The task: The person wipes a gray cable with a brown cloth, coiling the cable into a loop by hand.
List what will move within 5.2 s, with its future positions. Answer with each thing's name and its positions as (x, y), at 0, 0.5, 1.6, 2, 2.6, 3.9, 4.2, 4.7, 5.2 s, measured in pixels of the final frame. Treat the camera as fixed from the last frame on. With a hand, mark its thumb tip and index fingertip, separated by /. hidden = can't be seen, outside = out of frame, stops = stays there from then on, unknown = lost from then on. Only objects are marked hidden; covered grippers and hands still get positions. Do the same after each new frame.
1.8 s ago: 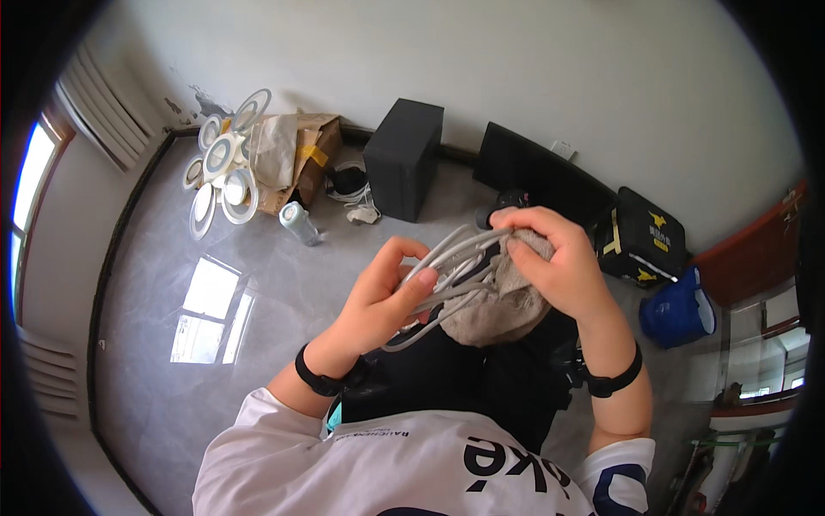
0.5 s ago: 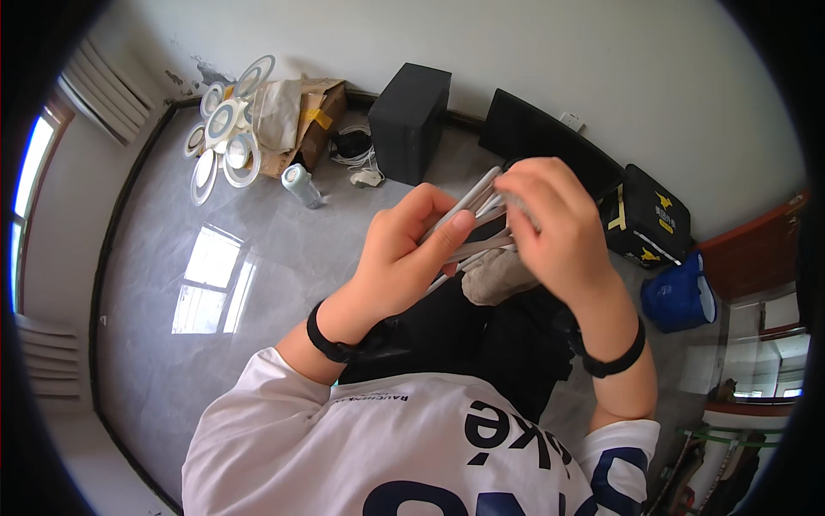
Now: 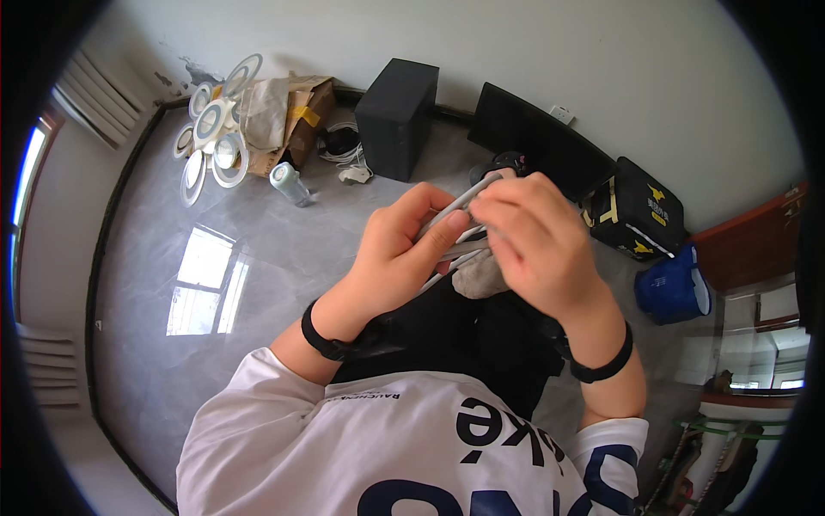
gray extension cable: (469, 201) (475, 198) (465, 174) (435, 139) (375, 198) (243, 133) (241, 165) (245, 164) (283, 158)
brown cloth: (478, 275) (491, 274) (519, 221) (469, 226) (705, 275) (672, 386) (686, 393) (698, 368) (703, 352)
left hand: (463, 218)/(455, 222) (463, 210)/(464, 218) (467, 252)/(463, 236) (438, 230)/(434, 213) (335, 156)/(339, 148) (165, 135)/(167, 144) (161, 174)/(166, 182) (176, 177)/(180, 173) (205, 169)/(214, 156)
right hand: (504, 218)/(492, 208) (508, 214)/(503, 200) (594, 131)/(598, 119) (500, 237)/(499, 177) (723, 353)/(724, 337) (578, 207)/(580, 187) (528, 173)/(532, 157) (532, 163)/(539, 148) (554, 173)/(562, 156)

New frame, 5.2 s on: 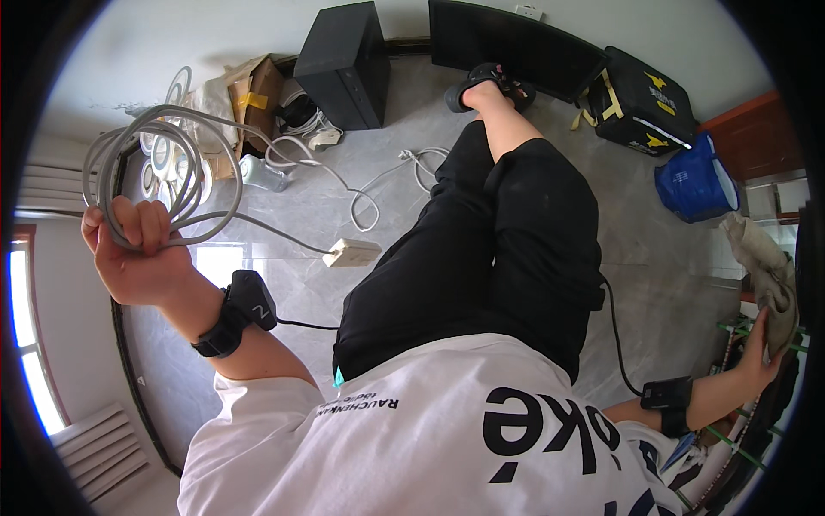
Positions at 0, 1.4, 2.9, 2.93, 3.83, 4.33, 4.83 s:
gray extension cable: (174, 174) (190, 164) (236, 157) (242, 159) (328, 139) (370, 166) (378, 159)
brown cloth: (766, 273) (753, 279) (713, 108) (709, 107) (522, 26) (435, 129) (435, 157)
left hand: (104, 233)/(101, 217) (120, 232)/(120, 210) (200, 220)/(196, 164) (198, 227)/(195, 170) (302, 200)/(286, 113) (377, 220)/(372, 133) (379, 212)/(349, 100)
right hand: (530, 62)/(535, 43) (781, 333)/(782, 313) unknown

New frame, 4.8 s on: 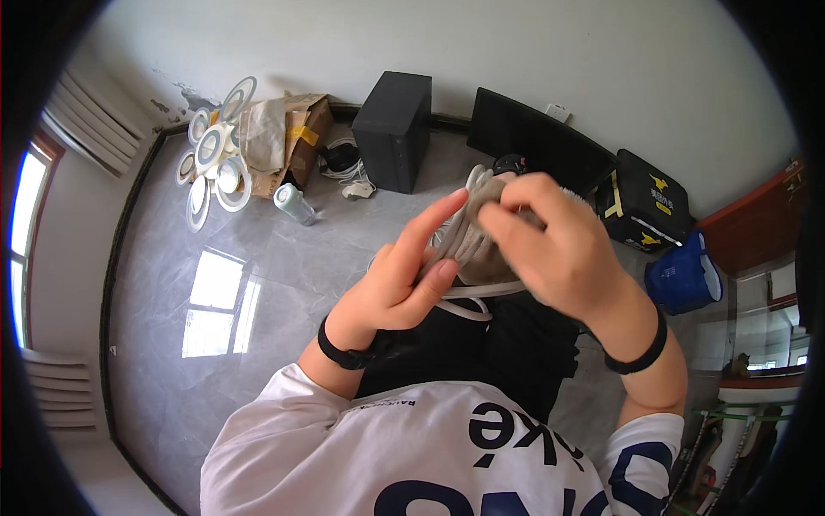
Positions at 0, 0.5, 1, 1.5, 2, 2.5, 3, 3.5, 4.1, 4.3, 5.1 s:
gray extension cable: (456, 237) (456, 239) (456, 245) (471, 250) (475, 243) (482, 221) (490, 223) (481, 223) (479, 231) (477, 236) (469, 236)
brown cloth: (490, 245) (491, 249) (490, 251) (508, 249) (517, 247) (518, 242) (520, 244) (509, 243) (502, 256) (492, 264) (499, 259)
left hand: (445, 268)/(445, 195) (447, 282)/(451, 190) (450, 283)/(458, 190) (441, 293)/(465, 220) (445, 308)/(479, 256) (458, 259)/(472, 226) (470, 258)/(474, 260) (467, 253)/(469, 259) (465, 257)/(468, 262) (470, 255)/(471, 260) (450, 250)/(458, 253)
right hand: (515, 228)/(492, 218) (500, 229)/(493, 212) (507, 228)/(496, 217) (510, 210)/(502, 188) (504, 208)/(510, 184) (529, 200)/(534, 175) (539, 214)/(526, 184) (524, 222)/(510, 195) (515, 225)/(506, 208) (504, 241)/(497, 222) (512, 230)/(509, 219)

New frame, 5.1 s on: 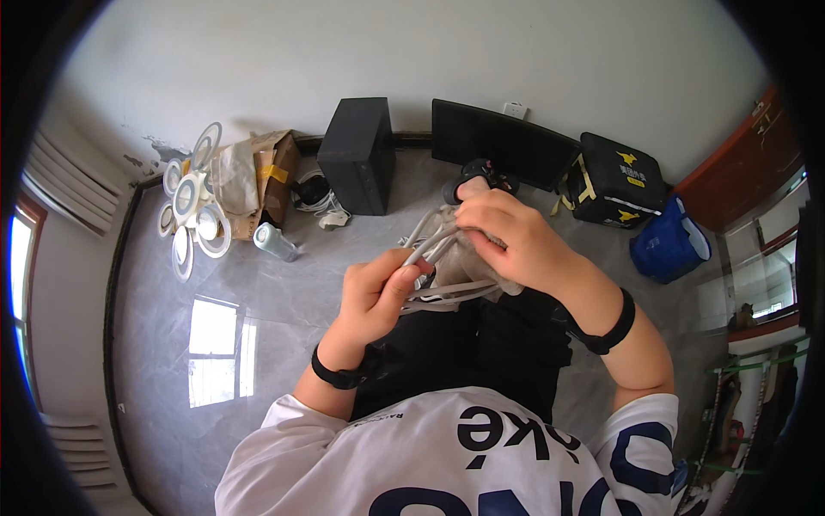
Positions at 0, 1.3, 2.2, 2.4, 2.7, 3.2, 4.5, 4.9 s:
gray extension cable: (431, 248) (429, 241) (444, 244) (439, 231) (446, 241) (404, 247) (244, 311) (246, 314)
brown cloth: (464, 264) (440, 226) (474, 265) (431, 208) (477, 266) (491, 238) (353, 104) (353, 130)
left hand: (414, 264)/(423, 265) (434, 257)/(438, 260) (447, 282)/(449, 285) (440, 262)/(442, 271) (438, 279)/(443, 284) (352, 241)/(371, 236) (230, 303)/(216, 296) (219, 309)/(208, 299)
right hand: (472, 234)/(466, 224) (453, 243)/(451, 224) (461, 212)/(475, 205) (455, 235)/(473, 230) (472, 208)/(491, 205) (499, 196)/(507, 188) (458, 58)/(463, 52) (647, 189)/(649, 188)

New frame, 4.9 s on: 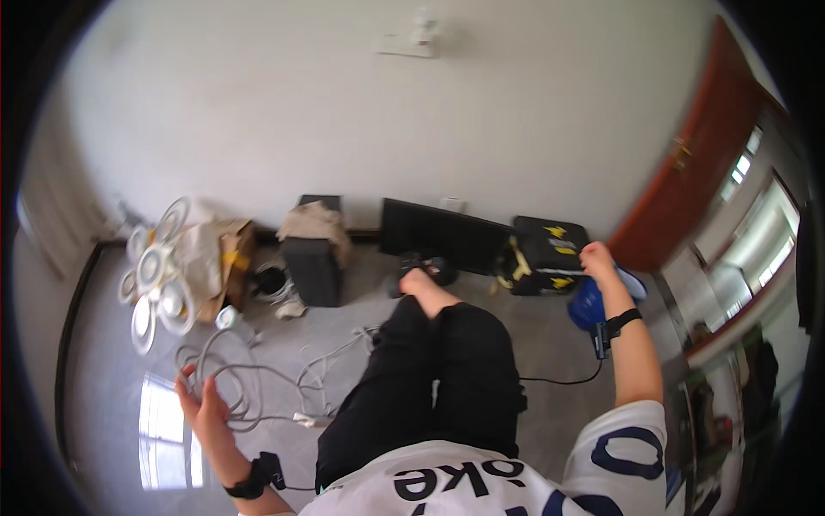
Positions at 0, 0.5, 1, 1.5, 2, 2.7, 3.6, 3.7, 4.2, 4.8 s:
gray extension cable: (229, 384) (209, 370) (211, 284) (267, 206) (316, 142) (349, 142) (312, 261) (310, 240) (301, 210) (298, 219)
left hand: (203, 377)/(191, 366) (186, 355)/(172, 344) (216, 269)/(203, 247) (272, 204)/(255, 190) (326, 148)/(310, 127) (353, 153)/(322, 117) (302, 222)/(293, 245) (293, 215)/(288, 238) (302, 219)/(315, 183) (329, 216)/(330, 169)
right hand: (578, 253)/(580, 251) (573, 371)/(573, 369) (620, 323)/(620, 327) (510, 179)/(510, 176) (463, 206)/(463, 204) (383, 198)/(379, 197) (411, 167)/(402, 161) (408, 169)/(398, 165) (378, 186)/(373, 180) (360, 223)/(355, 217)

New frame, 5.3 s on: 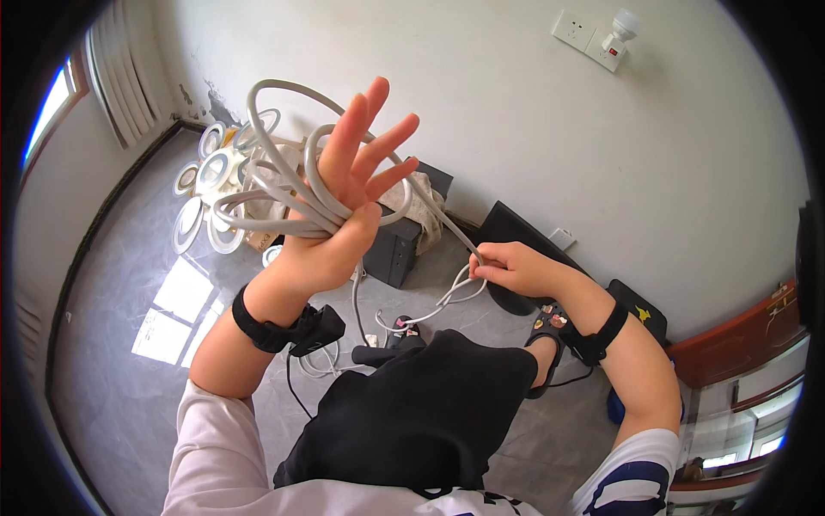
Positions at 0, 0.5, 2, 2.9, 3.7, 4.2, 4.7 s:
gray extension cable: (316, 200) (359, 243) (469, 222) (478, 274) (466, 256) (463, 279) (461, 286)
left hand: (366, 212)/(371, 95) (401, 261)/(470, 243) (422, 292)/(433, 283) (461, 292)/(481, 269) (434, 218)/(387, 286) (423, 247)/(383, 310) (419, 259)/(391, 310)
right hand: (482, 271)/(479, 274) (472, 233)/(460, 236) (516, 231)/(519, 254) (484, 287)/(498, 282) (500, 272)/(500, 260) (494, 289)/(502, 289) (495, 291)/(496, 287)

